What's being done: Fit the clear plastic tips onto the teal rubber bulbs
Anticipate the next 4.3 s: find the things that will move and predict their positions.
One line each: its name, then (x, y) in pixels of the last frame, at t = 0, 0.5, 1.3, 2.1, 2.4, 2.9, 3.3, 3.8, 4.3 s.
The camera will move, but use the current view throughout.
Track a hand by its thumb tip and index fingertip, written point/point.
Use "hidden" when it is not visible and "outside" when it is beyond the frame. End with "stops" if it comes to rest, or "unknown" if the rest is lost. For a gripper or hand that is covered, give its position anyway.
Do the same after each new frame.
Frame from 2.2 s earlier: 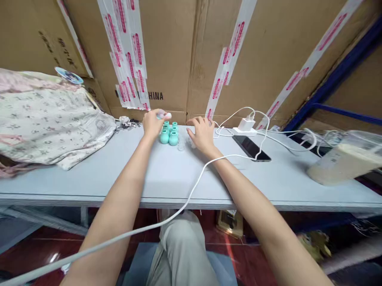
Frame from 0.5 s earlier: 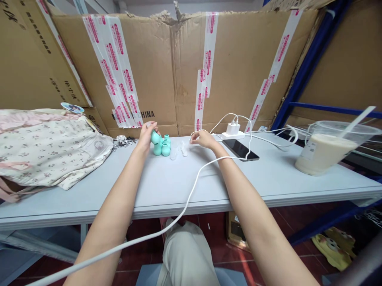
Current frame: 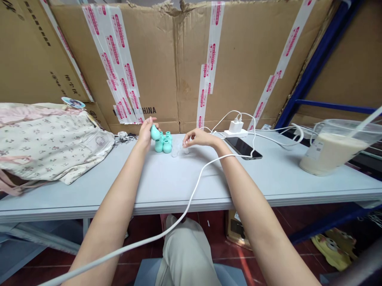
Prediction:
teal rubber bulb: (155, 133) (156, 134) (168, 137) (171, 142) (170, 143) (166, 137) (158, 129) (164, 133) (172, 134)
clear plastic tip: hidden hidden (171, 126) (176, 130) (177, 131) (170, 125) (154, 116) (164, 117) (181, 129)
left hand: (154, 114)/(156, 119) (158, 115)/(161, 121) (171, 122)/(175, 127) (178, 126)/(177, 133) (179, 126)/(177, 134) (171, 119)/(175, 127) (154, 114)/(161, 113) (168, 122)/(169, 118) (180, 135)/(178, 125)
right hand: (184, 147)/(184, 146) (190, 153)/(188, 153) (176, 129)/(176, 127) (179, 129)/(178, 130) (179, 130)/(178, 130) (208, 107)/(204, 108) (194, 146)/(192, 147) (194, 149)/(191, 147) (180, 130)/(179, 130)

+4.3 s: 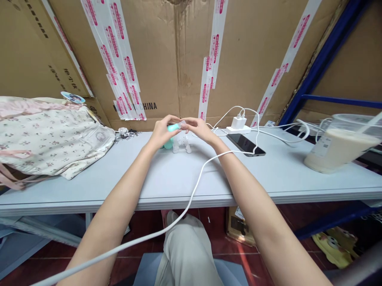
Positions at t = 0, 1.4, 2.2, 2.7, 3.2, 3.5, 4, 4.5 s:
teal rubber bulb: (173, 129) (147, 131) (150, 135) stops
clear plastic tip: (182, 125) (175, 147) (175, 153) stops
left hand: (181, 130)/(179, 120) (150, 126)/(148, 126) (153, 134)/(150, 133) (156, 136)/(156, 131) (153, 139)/(151, 130) (147, 139)/(146, 130) (148, 139)/(151, 141) (149, 140)/(151, 142)
right hand: (182, 125)/(180, 125) (173, 145)/(171, 140) (173, 153)/(169, 147) (176, 134)/(175, 134) (196, 129)/(193, 129) (208, 127)/(204, 128) (207, 137)/(204, 139) (206, 137)/(204, 139)

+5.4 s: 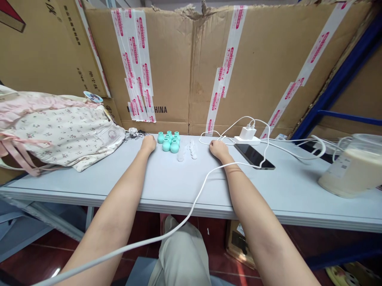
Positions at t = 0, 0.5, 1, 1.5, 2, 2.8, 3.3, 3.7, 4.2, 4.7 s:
clear plastic tip: (180, 157) (180, 157) (180, 157) (180, 156) (186, 131) (184, 133) stops
left hand: (152, 142)/(156, 142) (151, 141)/(154, 141) (150, 133)/(149, 126) (152, 133)/(151, 126) (180, 132)/(178, 119) (184, 134)/(183, 130) (185, 135)/(184, 132) (185, 136)/(184, 134) (189, 138)/(187, 135) (189, 136)/(185, 132)
right hand: (213, 144)/(211, 146) (214, 144)/(214, 145) (189, 141)/(188, 140) (181, 158)/(179, 152) (188, 125)/(189, 131) (203, 152)/(201, 149) (200, 152)/(198, 152) (196, 134)/(196, 135) (188, 134)/(186, 134) (188, 133)/(186, 132)

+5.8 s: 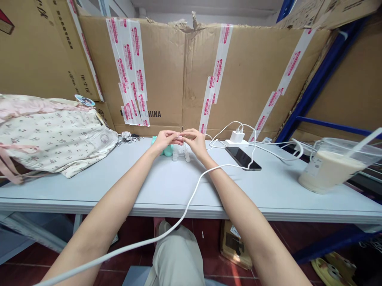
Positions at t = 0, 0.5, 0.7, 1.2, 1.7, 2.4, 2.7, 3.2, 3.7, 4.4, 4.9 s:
clear plastic tip: (180, 138) (180, 137) (180, 139) (180, 137) (180, 137) (179, 137) (180, 133) (181, 133) (193, 123) (204, 147) hidden
left hand: (182, 133)/(182, 136) (181, 135)/(181, 134) (181, 136)/(182, 134) (180, 135)/(181, 136) (180, 133)/(181, 134) (180, 133)/(181, 134) (179, 130)/(182, 132) (180, 130)/(183, 132) (159, 118)/(168, 123) (156, 123)/(159, 126) (158, 123)/(159, 125)
right hand: (180, 137)/(179, 135) (179, 137)/(178, 134) (180, 138)/(177, 133) (180, 137)/(177, 134) (180, 136)/(177, 133) (179, 136)/(178, 132) (181, 134)/(180, 131) (181, 133)/(180, 130) (196, 124)/(195, 119) (204, 152)/(202, 147) (187, 157)/(185, 151)

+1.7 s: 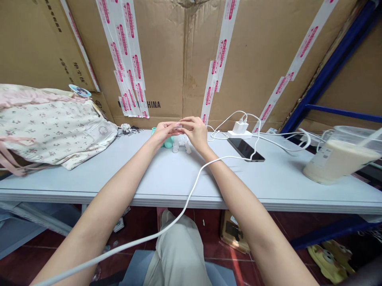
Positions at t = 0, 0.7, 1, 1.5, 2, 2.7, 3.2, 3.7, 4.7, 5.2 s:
clear plastic tip: (180, 128) (179, 127) (180, 123) (181, 123) (194, 112) (206, 138) hidden hidden hidden hidden
clear plastic tip: hidden hidden hidden hidden hidden hidden hidden (185, 144) (167, 120) (168, 120)
left hand: (180, 123)/(182, 125) (180, 123)/(181, 124) (179, 120)/(183, 123) (179, 120)/(183, 122) (158, 108)/(167, 113) (155, 114)/(158, 116) (156, 113)/(159, 116) (164, 117)/(162, 115) (171, 124)/(171, 114) (171, 123)/(169, 115)
right hand: (180, 126)/(177, 124) (180, 127)/(178, 123) (181, 124)/(180, 121) (181, 124)/(181, 120) (197, 113)/(196, 107) (206, 143)/(204, 138) (188, 148)/(186, 143) (185, 142)/(186, 142) stops

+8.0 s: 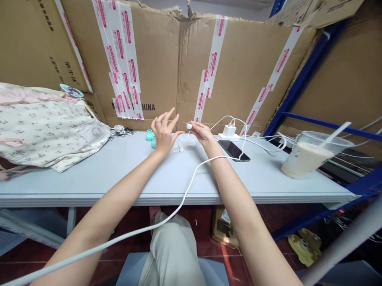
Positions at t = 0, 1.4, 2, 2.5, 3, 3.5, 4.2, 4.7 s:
teal rubber bulb: (149, 136) (149, 136) (149, 136) (149, 136) (149, 136) (149, 136) (149, 136) (148, 122)
clear plastic tip: (189, 126) (199, 139) hidden hidden hidden hidden hidden hidden
left hand: (183, 129)/(181, 116) (167, 122)/(166, 119) (177, 133)/(182, 124) (179, 130)/(180, 127) (183, 133)/(182, 132) (183, 133)/(182, 132) (148, 122)/(142, 119) (149, 121)/(147, 121)
right hand: (189, 121)/(191, 122) (198, 144)/(197, 139) (178, 129)/(180, 126) (182, 125)/(183, 126) (185, 132)/(189, 131) (183, 131)/(185, 131) (188, 122)/(188, 120) (186, 125)/(185, 123)

